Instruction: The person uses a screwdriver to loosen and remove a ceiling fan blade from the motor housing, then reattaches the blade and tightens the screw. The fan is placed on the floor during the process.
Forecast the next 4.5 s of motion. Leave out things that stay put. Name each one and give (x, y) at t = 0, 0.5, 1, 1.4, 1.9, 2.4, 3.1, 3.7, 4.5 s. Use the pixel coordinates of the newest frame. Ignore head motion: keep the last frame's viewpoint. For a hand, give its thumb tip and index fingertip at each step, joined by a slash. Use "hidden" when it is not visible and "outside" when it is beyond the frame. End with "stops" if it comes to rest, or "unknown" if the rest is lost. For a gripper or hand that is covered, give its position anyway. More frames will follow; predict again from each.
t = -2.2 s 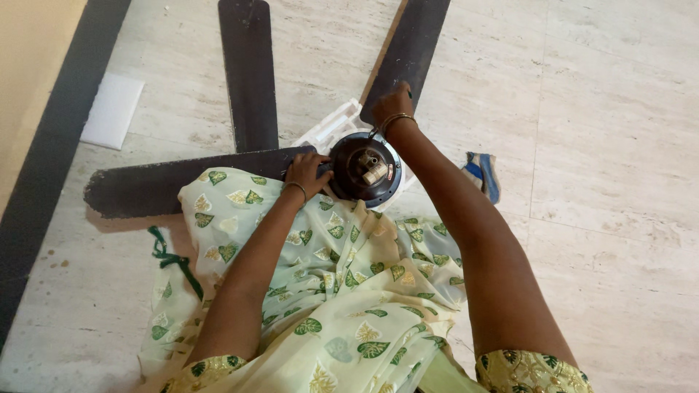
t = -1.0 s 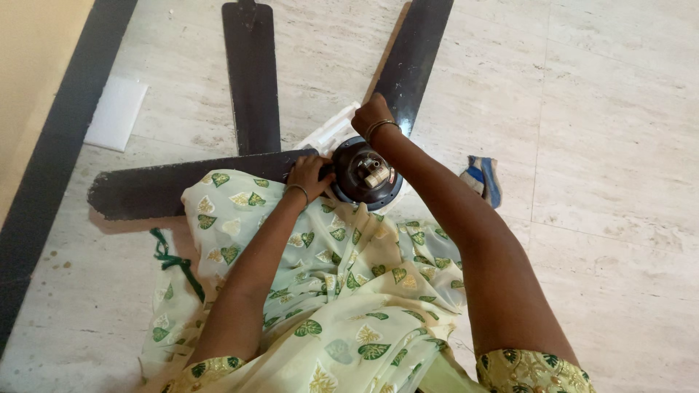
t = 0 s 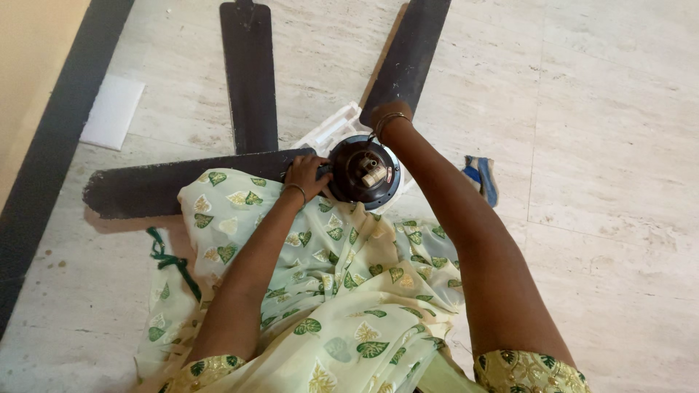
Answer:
green and yellow screwdriver: (380, 124) (391, 115) (402, 106) (403, 122) (397, 119) (382, 133) (385, 135) (368, 142) (375, 118)
left hand: (330, 177)/(326, 162) (330, 177)/(326, 161) (330, 177)/(326, 162) (329, 177)/(326, 162) (328, 179)/(325, 161) (326, 201)/(328, 161) (327, 201)/(332, 163) (333, 208)/(334, 162) (323, 195)/(332, 165)
right hand: (380, 131)/(385, 130) (374, 122)/(377, 123) (384, 127)/(390, 125) (377, 130)/(379, 130) (374, 139)/(381, 129) (368, 146)/(377, 143) (369, 145)/(376, 143) (371, 156)/(377, 143) (371, 140)/(377, 135)

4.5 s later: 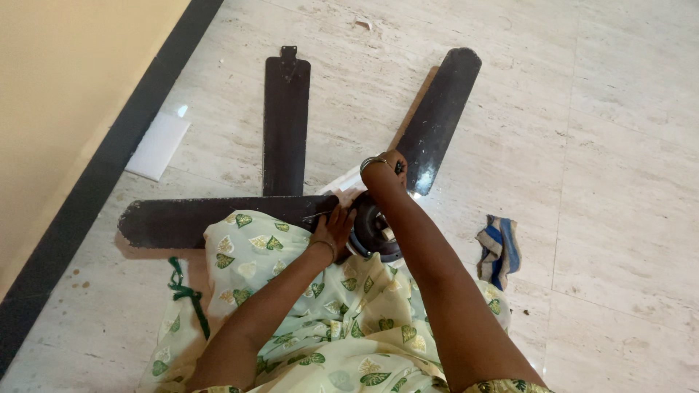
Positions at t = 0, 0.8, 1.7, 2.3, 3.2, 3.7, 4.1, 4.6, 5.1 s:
green and yellow screwdriver: (398, 168) (413, 185) (415, 182) (413, 180) hidden hidden hidden (413, 176) (409, 179)
left hand: (342, 237)/(353, 209) (356, 250)/(354, 205) (355, 249)/(356, 204) (355, 249)/(356, 204) (349, 237)/(356, 206) (354, 247)/(357, 204) (351, 241)/(356, 205) (359, 248)/(357, 204) (360, 250)/(356, 203)
right hand: (392, 189)/(398, 184) (411, 185)/(419, 183) (419, 177)/(423, 177) (419, 172)/(421, 170) (380, 168)/(385, 170) (368, 170)/(371, 171) (377, 165)/(382, 167) (418, 173)/(419, 172) (415, 174)/(418, 176)

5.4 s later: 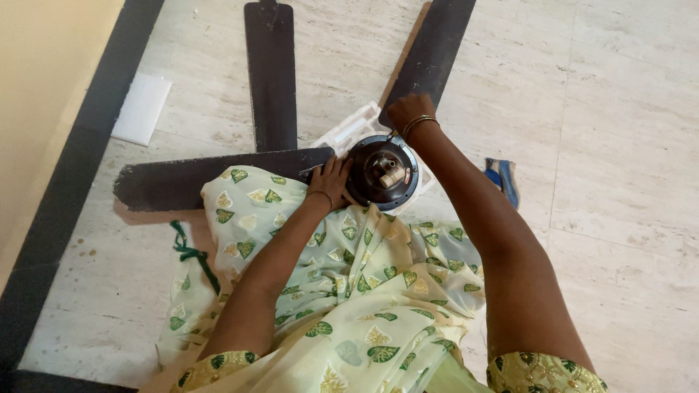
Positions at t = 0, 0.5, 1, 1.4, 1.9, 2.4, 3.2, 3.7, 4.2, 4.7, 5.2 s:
dark ceiling fan motor with two blades: (381, 171) (380, 173) (379, 174) (378, 174) (383, 170) (382, 165) (406, 112) (412, 114) stops
green and yellow screwdriver: (399, 127) hidden hidden hidden (429, 148) (473, 200) (450, 195) (447, 188) (463, 181) (471, 165) (473, 151)
white foam packing tray: (372, 160) (372, 160) (372, 160) (372, 160) (372, 160) (372, 160) (372, 160) (372, 160) (412, 118) (414, 107) (411, 107)
left hand: (354, 204)/(348, 158) (351, 201)/(348, 159) (347, 199)/(347, 158) (349, 202)/(346, 158) (351, 208)/(349, 158) (355, 201)/(350, 150) (353, 116)/(330, 82) (312, 140)/(293, 120) (376, 161)/(356, 128) (409, 162)/(386, 127) (410, 159)/(379, 125)
right hand: (401, 124)/(404, 124) (388, 127)/(392, 131) (378, 124)/(377, 125) (380, 127)/(378, 123) (433, 158)/(441, 150) (473, 211)/(485, 206) (449, 203)/(460, 195) (448, 198)/(455, 193) (459, 193)/(468, 182) (470, 169)/(472, 162) (468, 152)/(470, 148)

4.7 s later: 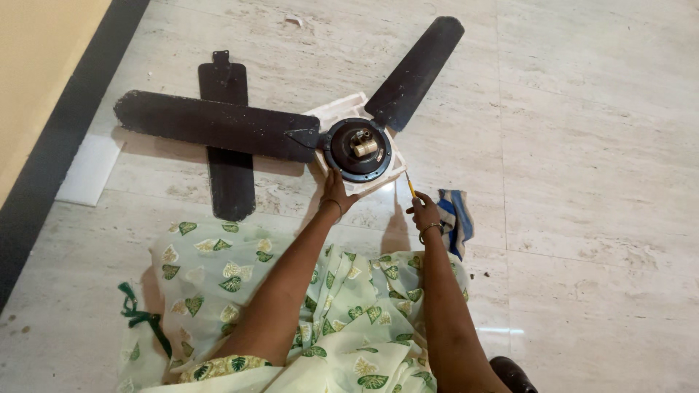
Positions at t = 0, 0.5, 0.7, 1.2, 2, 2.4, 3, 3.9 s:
dark ceiling fan motor with two blades: (358, 150) (356, 151) (355, 153) (330, 145) (320, 149) (319, 151) (319, 158) (325, 158)
green and yellow screwdriver: (414, 194) (415, 182) (415, 185) (376, 210) (416, 162) (381, 132) hidden hidden
white foam packing tray: (354, 147) (353, 148) (352, 150) (330, 145) (321, 148) (319, 154) (319, 154) (327, 160)
left hand: (359, 197)/(334, 167) (360, 194)/(328, 166) (356, 192)/(326, 161) (317, 172)/(293, 134) (341, 145)/(300, 137) (337, 149)/(307, 131) (334, 161)/(307, 133) (335, 196)/(291, 158)
right hand: (413, 198)/(415, 191) (410, 183)/(412, 180) (410, 189)/(414, 184) (374, 219)/(376, 210) (418, 172)/(420, 164) (388, 141)/(388, 137) (396, 148)/(398, 141) (407, 167)/(407, 164)

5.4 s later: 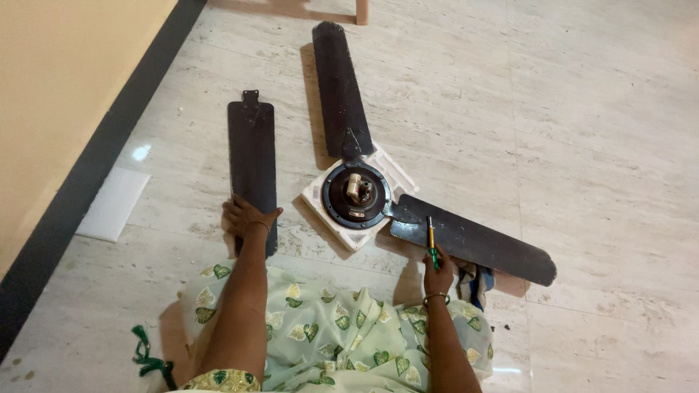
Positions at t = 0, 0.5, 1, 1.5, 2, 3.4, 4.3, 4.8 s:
single dark fan blade: (252, 175) (246, 183) (228, 205) (231, 203) (197, 268) (206, 281) (236, 278) (236, 276)
left hand: (284, 212)/(231, 195) (261, 234)/(215, 199) (249, 215)/(208, 179) (258, 215)/(212, 183) (233, 256)/(210, 216) (313, 243)/(307, 225) (327, 215)/(316, 197) (334, 216)/(321, 197)

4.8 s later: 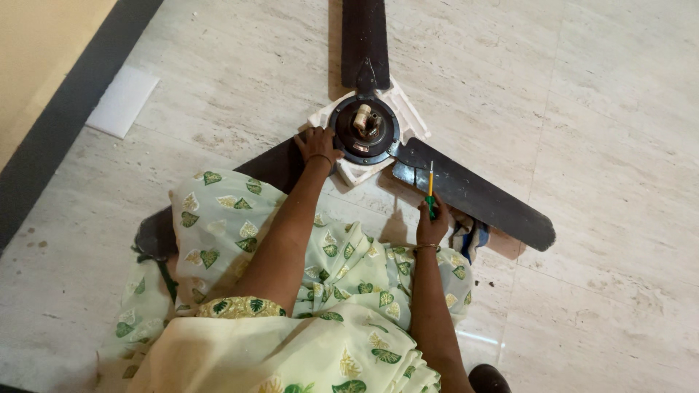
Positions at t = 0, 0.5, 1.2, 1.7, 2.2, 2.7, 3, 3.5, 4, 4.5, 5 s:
single dark fan blade: (237, 190) (234, 188) (230, 187) (236, 181) (228, 181) (225, 181) (228, 186) (226, 187) (227, 188) (226, 191) (226, 194)
green and yellow screwdriver: (430, 190) (428, 189) (381, 230) (377, 224) stops
small dark screw: (476, 283) (476, 283) (476, 283) (476, 283) (486, 284) (496, 285) (503, 286) (412, 154) hidden hidden hidden
right hand: (424, 203)/(434, 194) (422, 202)/(432, 192) (389, 235)/(384, 225) (409, 214)/(415, 202) (477, 263)/(499, 257) (476, 283)/(477, 281) (514, 277)/(516, 269) (416, 158)/(419, 155) (337, 142)/(336, 135) (339, 139)/(337, 136) (338, 131)/(339, 133)

